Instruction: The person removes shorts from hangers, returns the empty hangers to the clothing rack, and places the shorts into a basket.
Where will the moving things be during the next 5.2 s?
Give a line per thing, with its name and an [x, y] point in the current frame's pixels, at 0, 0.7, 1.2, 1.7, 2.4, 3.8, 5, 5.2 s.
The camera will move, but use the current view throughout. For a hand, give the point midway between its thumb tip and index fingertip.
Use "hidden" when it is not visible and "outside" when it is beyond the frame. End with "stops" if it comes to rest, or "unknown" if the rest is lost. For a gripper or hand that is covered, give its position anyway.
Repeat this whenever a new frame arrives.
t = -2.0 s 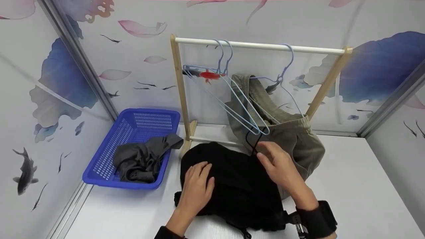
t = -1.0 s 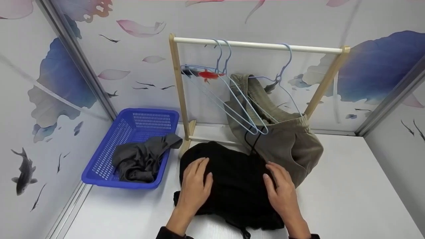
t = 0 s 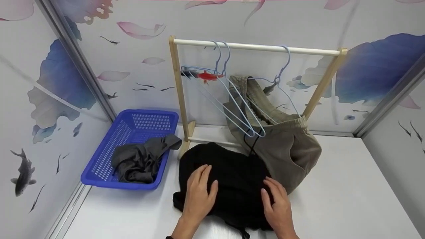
black shorts: [229, 187] [229, 187] [229, 187] [229, 187] [225, 185] [221, 179] [209, 178] [208, 177]
left hand: [218, 172] [232, 182] [244, 193] [251, 206] [245, 198] [235, 191] [213, 181] [212, 179]

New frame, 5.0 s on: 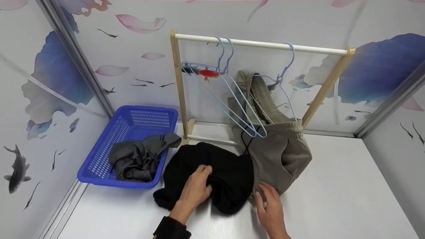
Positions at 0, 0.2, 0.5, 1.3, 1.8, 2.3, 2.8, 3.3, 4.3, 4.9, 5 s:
black shorts: [209, 178] [208, 177] [206, 177] [207, 165] [205, 157] [199, 149] [185, 141] [163, 136] [140, 139] [141, 146] [141, 147]
left hand: [212, 180] [211, 178] [206, 175] [192, 163] [184, 157] [175, 151] [159, 145] [140, 142] [130, 136] [151, 139] [154, 139]
right hand: [261, 187] [261, 187] [264, 186] [264, 186] [259, 184] [253, 179] [247, 173] stops

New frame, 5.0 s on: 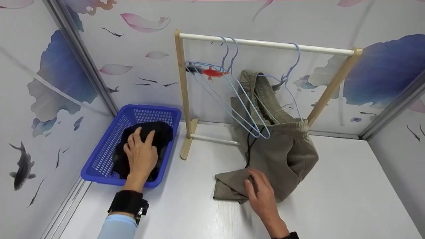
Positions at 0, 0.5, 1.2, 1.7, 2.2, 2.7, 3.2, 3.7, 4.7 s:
left hand: [157, 139] [165, 142] [168, 143] [173, 143] [188, 145] [204, 148] [222, 153] [230, 156] [230, 155]
right hand: [250, 175] [250, 176] [253, 177] [257, 173] [265, 168] [270, 162] [278, 157] [286, 152] [307, 139]

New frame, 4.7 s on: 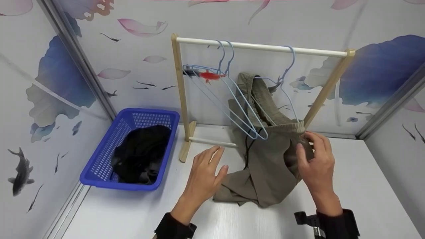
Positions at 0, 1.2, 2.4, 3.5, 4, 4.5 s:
khaki shorts: [272, 146] [271, 147] [274, 150] [271, 161] [268, 165] [264, 168]
light blue wire hanger: [278, 96] [277, 97] [283, 96] [281, 113] [276, 120] [273, 128]
left hand: [228, 157] [227, 158] [225, 160] [224, 162] [221, 162] [219, 163]
right hand: [304, 139] [301, 139] [314, 140] [311, 154] [306, 160] [302, 166]

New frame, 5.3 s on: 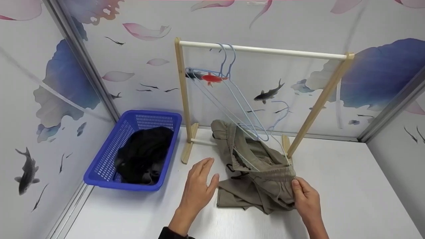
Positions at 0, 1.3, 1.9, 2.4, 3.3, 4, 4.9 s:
khaki shorts: [257, 173] [247, 181] [241, 186] [237, 189] [235, 189] [237, 189] [240, 187]
light blue wire hanger: [265, 143] [250, 162] [239, 171] [233, 176] [235, 177] [238, 174] [240, 158]
left hand: [219, 166] [218, 158] [214, 162] [207, 173] [208, 174] [208, 171] [208, 160]
right hand: [293, 179] [282, 194] [280, 202] [279, 202] [279, 188] [281, 187] [279, 169]

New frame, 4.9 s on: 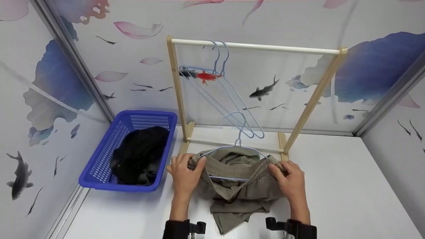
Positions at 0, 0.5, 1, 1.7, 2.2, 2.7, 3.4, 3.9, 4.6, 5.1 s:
light blue wire hanger: [236, 156] [237, 161] [236, 164] [236, 165] [236, 166] [237, 165] stops
left hand: [205, 159] [201, 160] [196, 161] [193, 163] [189, 164] [187, 164] [185, 165] [180, 162] stops
right hand: [275, 165] [279, 174] [281, 179] stops

